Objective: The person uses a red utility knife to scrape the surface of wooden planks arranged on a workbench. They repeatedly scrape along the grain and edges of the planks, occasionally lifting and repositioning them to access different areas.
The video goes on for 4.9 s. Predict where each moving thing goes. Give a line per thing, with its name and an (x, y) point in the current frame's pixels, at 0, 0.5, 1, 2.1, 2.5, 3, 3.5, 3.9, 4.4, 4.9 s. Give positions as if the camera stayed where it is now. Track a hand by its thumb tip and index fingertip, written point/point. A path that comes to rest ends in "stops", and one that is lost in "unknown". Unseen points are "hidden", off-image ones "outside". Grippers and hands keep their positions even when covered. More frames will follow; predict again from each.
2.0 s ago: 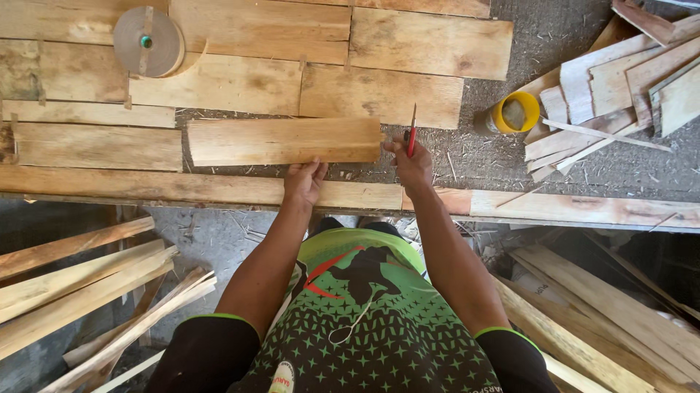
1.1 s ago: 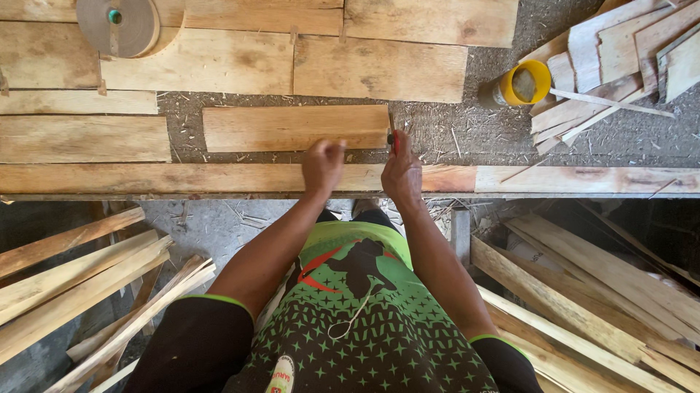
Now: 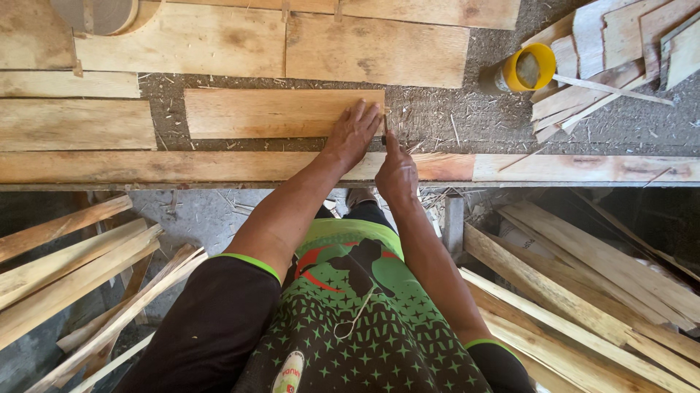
red utility knife: (386, 133) (384, 120) (392, 151) (417, 93) (371, 104) (358, 109) stops
thin rectangular wooden plank: (284, 114) (283, 115) (288, 113) (298, 118) (250, 129) (238, 131) stops
left hand: (364, 132)/(378, 115) (359, 134)/(376, 115) (367, 131)/(377, 120) (201, 132)/(188, 123) (148, 146)/(136, 133) (141, 140)/(116, 128) (149, 140)/(126, 132) (149, 138)/(125, 129) (131, 141)/(129, 132) (134, 137)/(138, 126)
right hand: (389, 161)/(388, 132) (389, 143)/(391, 118) (400, 162)/(397, 153) (395, 118)/(404, 112) (347, 128)/(359, 123) (337, 129)/(348, 125) stops

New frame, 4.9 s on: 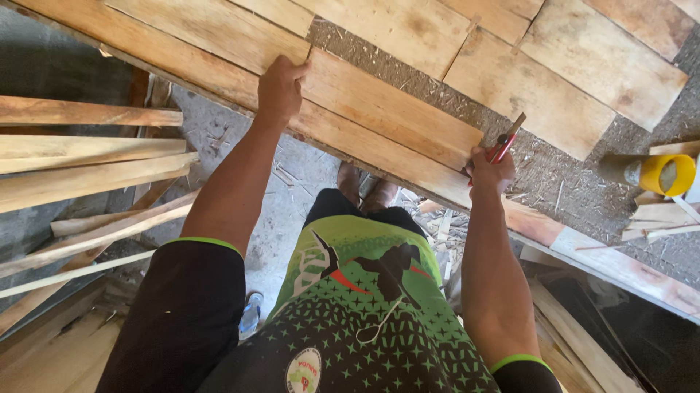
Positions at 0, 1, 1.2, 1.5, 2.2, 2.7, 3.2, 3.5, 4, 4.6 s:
red utility knife: (507, 140) (508, 141) (506, 142) (504, 142) (470, 136) (383, 99) (378, 95) (377, 101) (378, 128) (372, 92)
thin rectangular wooden plank: (392, 109) (393, 111) (392, 112) (388, 112) (406, 118) (401, 113) (403, 111) (400, 109) (395, 112) (394, 110)
left hand: (300, 73)/(310, 65) (301, 79)/(309, 68) (299, 81)/(307, 65) (292, 82)/(292, 70) (302, 81)/(302, 75) (364, 136)/(371, 112) (357, 131)/(369, 108) (355, 130)/(367, 105) (362, 120)/(364, 108) (364, 116)/(361, 114)
right hand: (475, 147)/(487, 150) (476, 151)/(489, 151) (476, 152)/(488, 152) (475, 153)/(485, 151) (462, 142)/(466, 139) (385, 122)/(389, 91) (386, 120)/(383, 90) (386, 124)/(381, 96) (385, 143)/(382, 121) (377, 113)/(377, 88)

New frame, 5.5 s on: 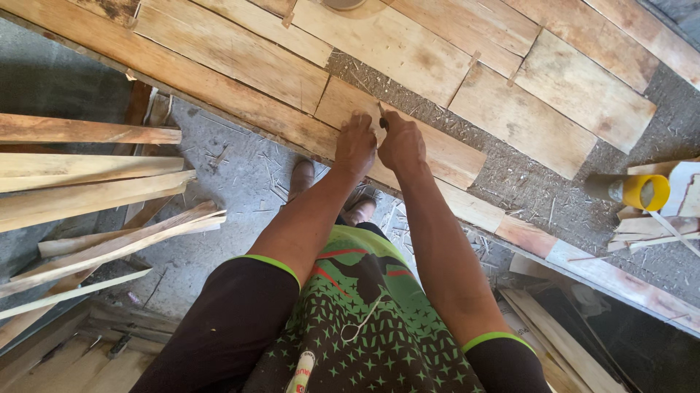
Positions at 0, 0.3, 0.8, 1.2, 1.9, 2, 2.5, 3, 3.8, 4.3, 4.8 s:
red utility knife: (383, 119) (385, 138) (387, 151) (386, 117) (383, 118) (384, 128) (385, 145) (464, 154) (506, 171) (441, 154) (439, 148)
left hand: (372, 140)/(369, 133) (372, 138)/(369, 136) (373, 134)/(369, 135) (374, 136)/(370, 135) (373, 135)/(371, 133) (371, 137)/(371, 134) (373, 133)/(370, 134) (372, 135)/(369, 136) (378, 142)/(374, 127) (419, 176)/(426, 148) (420, 176)/(422, 147)
right hand: (387, 133)/(384, 118) (393, 160)/(385, 138) (395, 168)/(391, 151) (388, 134)/(389, 112) (385, 135)/(384, 120) (389, 145)/(385, 129) (393, 163)/(391, 143) (455, 171)/(454, 156) (483, 191)/(490, 177) (446, 175)/(449, 151) (440, 170)/(445, 145)

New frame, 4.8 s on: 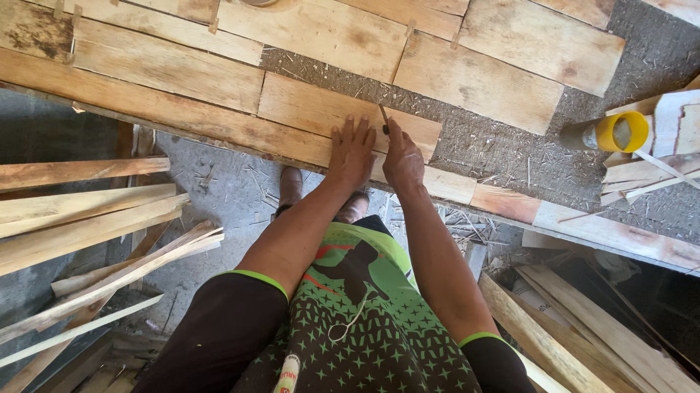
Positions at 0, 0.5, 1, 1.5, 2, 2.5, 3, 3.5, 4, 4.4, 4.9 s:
red utility knife: (386, 124) (384, 127) (397, 152) (384, 122) (383, 120) (385, 138) (397, 154) (384, 120) (382, 117) (387, 150) (441, 148)
left hand: (376, 157)/(372, 126) (378, 176)/(372, 124) stops
right hand: (392, 147)/(392, 120) (393, 150)/(387, 127) (406, 164)/(400, 147) (390, 137)/(389, 116) (392, 139)/(386, 119) (394, 157)/(387, 140) (404, 171)/(401, 148) (390, 139)/(389, 114) (391, 135)/(386, 121) (395, 160)/(389, 141) (429, 156)/(438, 156)

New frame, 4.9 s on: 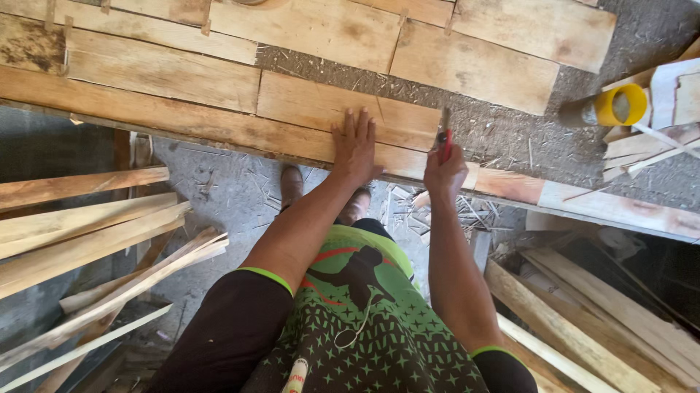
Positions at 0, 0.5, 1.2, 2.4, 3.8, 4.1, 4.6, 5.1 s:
red utility knife: (444, 139) (449, 132) (467, 139) (454, 148) (473, 148) (472, 148) (438, 161) (412, 157)
thin rectangular wooden plank: (349, 111) (356, 114) (362, 115) (345, 105) (364, 116) (365, 116) (334, 96) (179, 98)
left hand: (382, 170)/(371, 117) (340, 140)/(329, 111) (268, 106)/(266, 105) (257, 95)/(253, 92) (265, 117)/(268, 115) (270, 116)/(269, 113) (238, 76)/(244, 76) outside
right hand: (432, 148)/(442, 147) (431, 143)/(442, 144) (445, 145)/(456, 148) (431, 154)/(441, 152) (449, 149)/(460, 149) (447, 151)/(461, 149) (416, 163)/(426, 160) (401, 170)/(404, 166)

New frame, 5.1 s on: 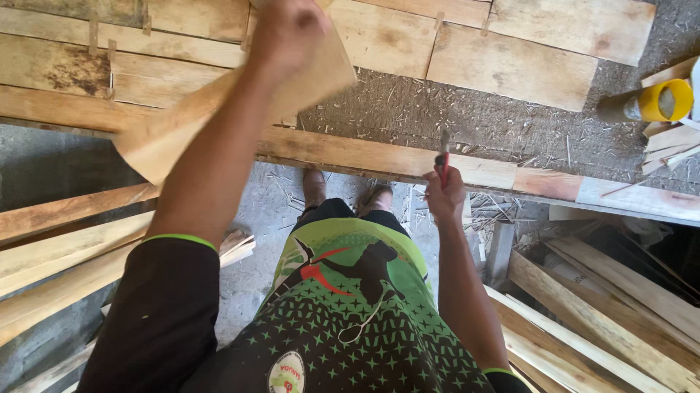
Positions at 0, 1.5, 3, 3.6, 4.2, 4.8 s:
red utility knife: (443, 160) (381, 108) (383, 126) (379, 104) (376, 101) (424, 136)
thin rectangular wooden plank: (219, 115) (285, 129) stops
left hand: (301, 8)/(301, 12) (374, 129)/(370, 103) (363, 125)/(365, 102) (371, 127)/(365, 103) (363, 123)/(365, 102) (368, 135)/(363, 97)
right hand: (432, 174)/(434, 170) (392, 138)/(386, 100) (393, 147)/(383, 123) (387, 121)/(383, 96) (387, 124)/(380, 96) (429, 148)/(426, 136)

